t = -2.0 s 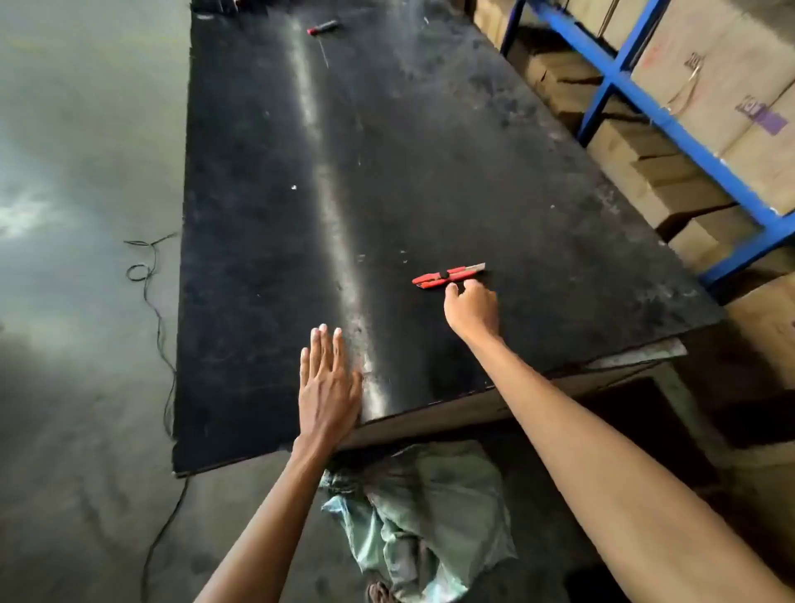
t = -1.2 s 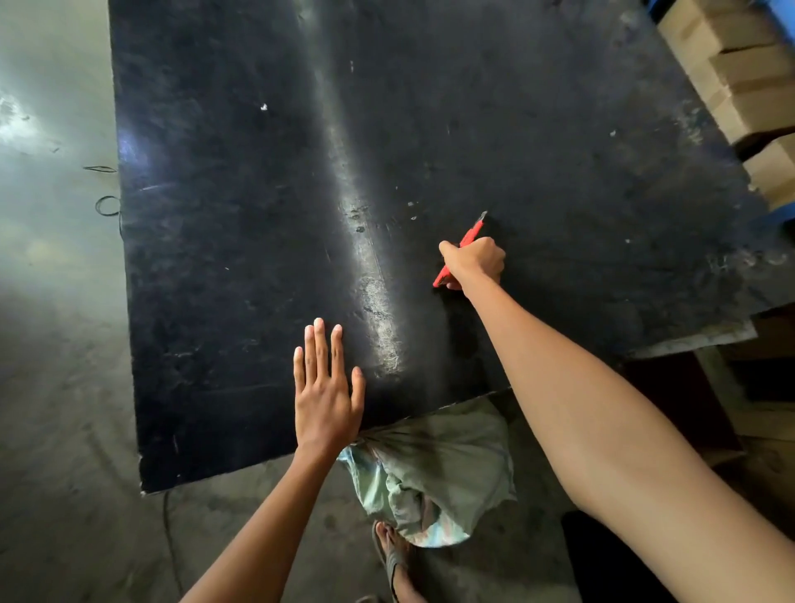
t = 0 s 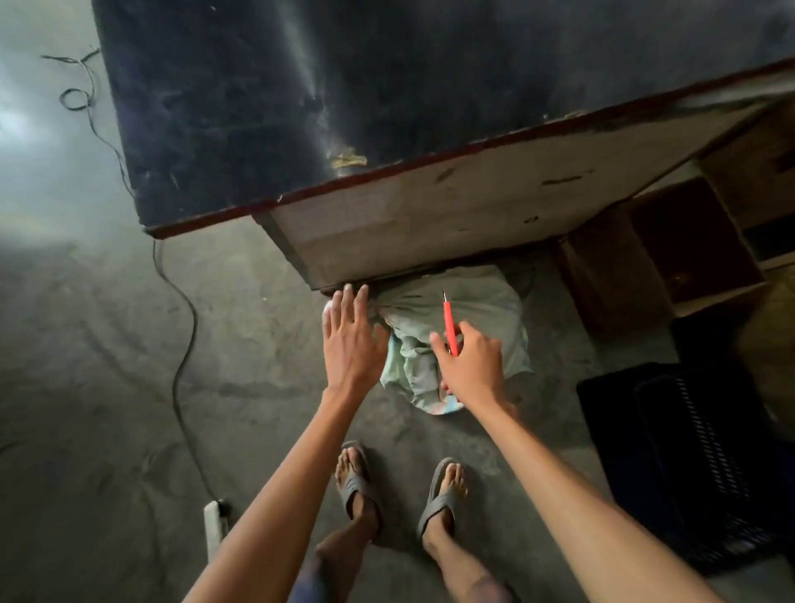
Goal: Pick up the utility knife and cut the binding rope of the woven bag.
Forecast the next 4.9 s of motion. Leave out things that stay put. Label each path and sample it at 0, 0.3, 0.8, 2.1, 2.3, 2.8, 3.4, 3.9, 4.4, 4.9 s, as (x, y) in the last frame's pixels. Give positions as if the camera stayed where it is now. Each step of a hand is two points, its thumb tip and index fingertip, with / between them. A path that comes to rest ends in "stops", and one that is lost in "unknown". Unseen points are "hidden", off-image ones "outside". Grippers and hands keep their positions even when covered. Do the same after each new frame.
red utility knife: (452, 338) (435, 337) (424, 329) (465, 373) (463, 379) (459, 383) (461, 386) (462, 387) (463, 382) (468, 377)
green woven bag: (447, 333) (447, 333) (440, 357) (441, 387) stops
left hand: (378, 325)/(361, 290) (378, 329)/(381, 342) (380, 305)/(392, 303) (435, 344)/(436, 347) (437, 347)/(432, 350) (438, 347)/(431, 356) (441, 348)/(427, 345) (442, 352)/(424, 345) (443, 346)/(433, 347) (433, 346)/(460, 337)
right hand: (433, 329)/(449, 349) (421, 332)/(431, 339) (412, 329)/(421, 332) (465, 379)/(471, 379) (461, 384)/(466, 383) (453, 386)/(469, 388) (453, 388)/(469, 390) (453, 387)/(470, 390) (457, 382)/(468, 383) (461, 378)/(471, 380)

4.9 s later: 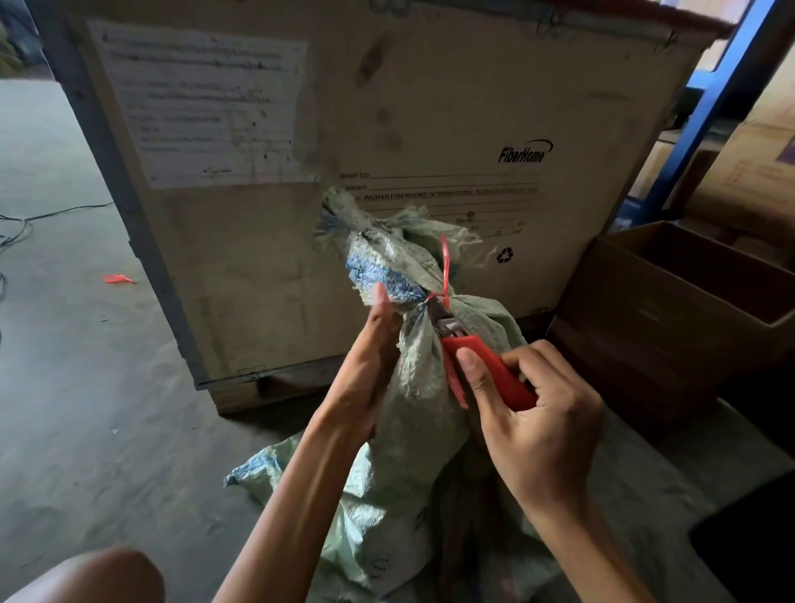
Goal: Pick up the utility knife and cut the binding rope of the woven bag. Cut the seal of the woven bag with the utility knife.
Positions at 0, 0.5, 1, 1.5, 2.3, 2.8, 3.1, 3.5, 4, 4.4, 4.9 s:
red utility knife: (481, 361) (487, 349) (584, 297) (588, 286) (597, 289) (562, 293) (511, 316) (507, 318) (503, 319) (499, 321) (463, 337)
green woven bag: (416, 454) (429, 447) (459, 441) (450, 445) (485, 423) (438, 428) (422, 422) (428, 429) (431, 432) (429, 432) (409, 429)
left hand: (386, 285)/(443, 302) (413, 275)/(432, 309) (423, 302)/(436, 319) (463, 328)/(437, 305) (480, 300)/(482, 293) (435, 307)/(452, 300) (414, 282)/(428, 290) (416, 284)/(430, 291) (432, 286)/(439, 296) (429, 288)/(440, 297) (366, 285)/(413, 303)
right hand: (465, 353)/(492, 382) (469, 341)/(502, 369) (599, 275)/(576, 336) (612, 271)/(546, 315) (548, 292)/(502, 303) (538, 290)/(520, 317) (490, 323)/(489, 311) (487, 318)/(487, 294) (483, 319)/(484, 298) (481, 321)/(483, 304) (441, 336)/(439, 328)

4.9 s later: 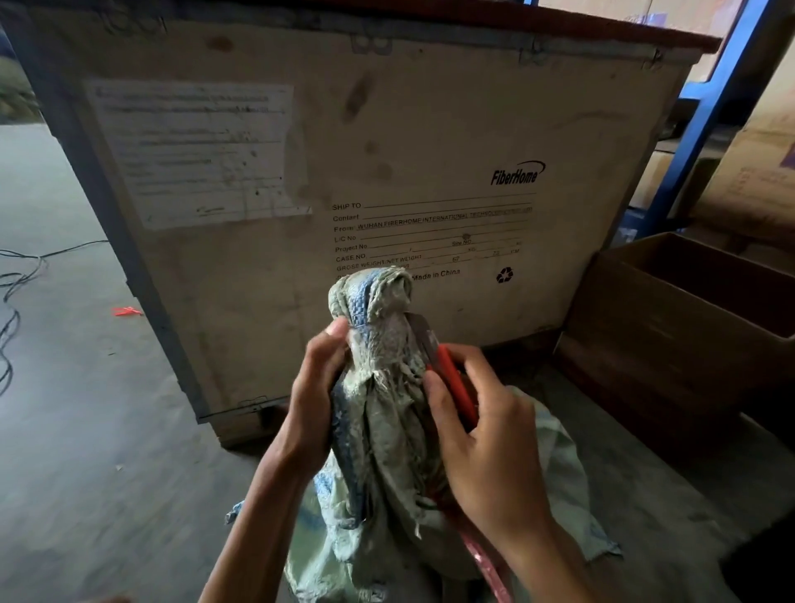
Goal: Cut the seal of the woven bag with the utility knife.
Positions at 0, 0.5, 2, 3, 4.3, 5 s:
red utility knife: (450, 373) (425, 373) (486, 377) (505, 352) (415, 374) (402, 373)
green woven bag: (397, 472) (391, 477) (399, 486) (428, 504) (385, 475) (387, 474)
left hand: (351, 322)/(398, 338) (339, 327)/(393, 332) (340, 320)/(367, 326) (386, 346)/(427, 386) (344, 335)/(369, 335) (338, 332)/(356, 326)
right hand: (427, 374)/(425, 364) (403, 378)/(405, 339) (461, 384)/(460, 363) (466, 355)/(493, 315) (415, 369)/(403, 345) (399, 381)/(394, 339)

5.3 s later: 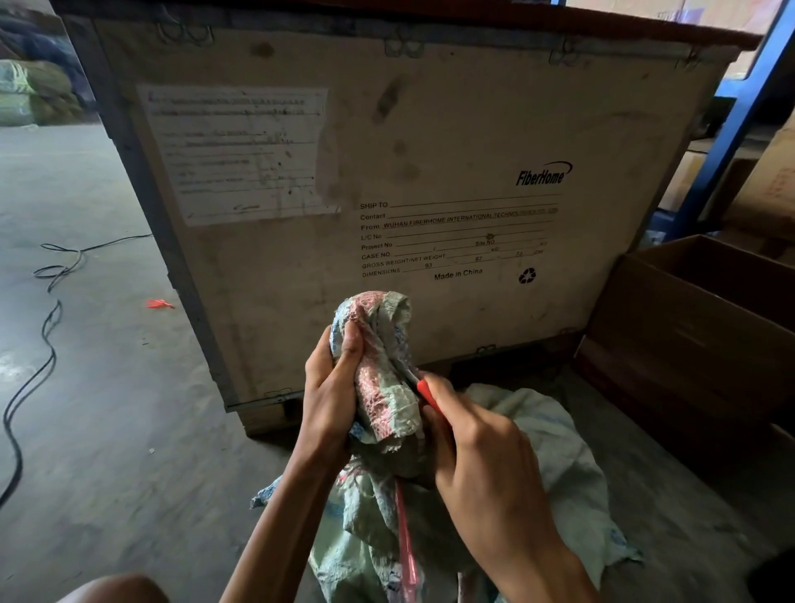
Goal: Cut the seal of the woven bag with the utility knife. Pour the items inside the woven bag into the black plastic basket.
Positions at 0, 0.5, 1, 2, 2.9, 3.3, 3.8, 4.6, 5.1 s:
red utility knife: (427, 393) (518, 358) (535, 349) (512, 358) (630, 568) outside outside stops
green woven bag: (410, 472) (432, 479) (464, 506) (439, 497) (442, 510) (456, 528) (461, 530) (492, 470) (457, 453)
left hand: (356, 325)/(376, 325) (370, 323)/(391, 317) (450, 365)/(452, 380) (376, 351)/(397, 382) (433, 420)/(398, 399) (436, 433)/(392, 417) (429, 402)/(422, 405) (436, 309)/(469, 318) (438, 288)/(431, 315)
right hand: (424, 426)/(414, 365) (483, 352)/(481, 393) (498, 343)/(483, 377) (476, 345)/(462, 352) (635, 541)/(611, 541) outside outside (495, 320)/(470, 342) (464, 287)/(488, 337)

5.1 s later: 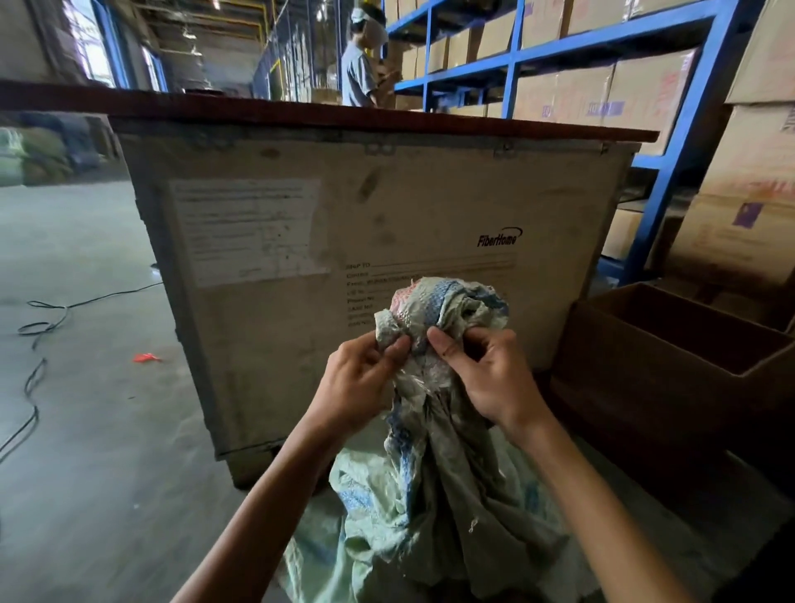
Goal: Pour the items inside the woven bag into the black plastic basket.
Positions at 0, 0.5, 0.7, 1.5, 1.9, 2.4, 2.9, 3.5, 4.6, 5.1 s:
green woven bag: (429, 466) (440, 465) (430, 475) (412, 498) (437, 496) (435, 467) (435, 483) (437, 510) (449, 487) (451, 493)
left hand: (409, 334)/(406, 356) (415, 358)/(443, 381) (401, 365)/(409, 362) (378, 331)/(359, 335) (427, 378)/(424, 397) (393, 382)/(396, 398) (365, 348)/(390, 358) (438, 405)/(422, 387) (454, 403)/(455, 393) (348, 405)/(359, 408)
right hand: (429, 334)/(449, 372) (478, 370)/(459, 371) (472, 360)/(498, 339) (431, 476)/(438, 397) (473, 425)/(454, 387) (512, 359)/(514, 374) (522, 353)/(509, 349) (495, 383)/(507, 362) (503, 373)/(500, 374) (568, 387)/(558, 400)

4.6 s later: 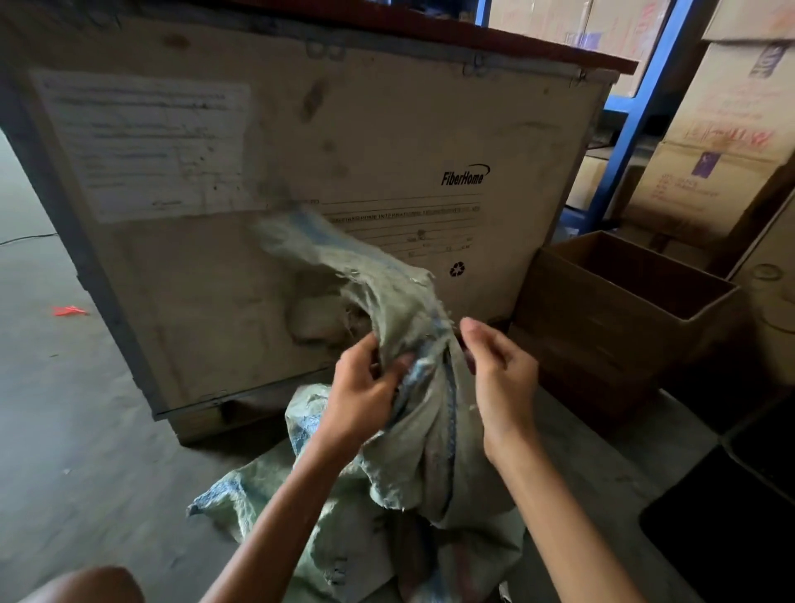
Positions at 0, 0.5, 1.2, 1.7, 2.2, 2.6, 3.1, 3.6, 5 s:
green woven bag: (404, 441) (407, 446) (394, 464) (390, 469) (402, 477) (393, 446) (382, 453) (381, 463) outside
left hand: (411, 355)/(412, 343) (295, 360)/(307, 363) (312, 354)/(306, 364) (289, 372)/(290, 356) (391, 331)/(368, 384) (352, 342)/(377, 354) (224, 320)/(263, 329) (358, 383)/(322, 386) outside
right hand: (464, 321)/(461, 323) (531, 335)/(519, 349) (504, 359)/(507, 366) (519, 357)/(524, 358) (470, 331)/(447, 329) (413, 371)/(410, 384) (528, 343)/(511, 347) (412, 399)/(427, 341) outside

